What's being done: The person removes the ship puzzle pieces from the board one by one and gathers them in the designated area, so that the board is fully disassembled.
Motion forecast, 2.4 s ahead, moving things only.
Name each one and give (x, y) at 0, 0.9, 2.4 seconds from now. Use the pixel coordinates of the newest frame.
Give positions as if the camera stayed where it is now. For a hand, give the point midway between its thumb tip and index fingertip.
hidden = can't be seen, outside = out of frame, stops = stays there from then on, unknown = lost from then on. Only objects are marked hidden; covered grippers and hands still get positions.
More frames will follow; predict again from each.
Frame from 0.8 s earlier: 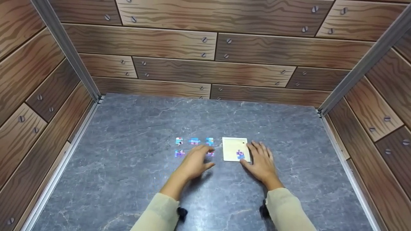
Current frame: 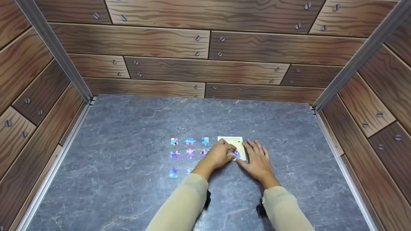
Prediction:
blue and purple puzzle piece: (236, 154) (235, 153) (213, 162)
left hand: (240, 154) (240, 154) (219, 163)

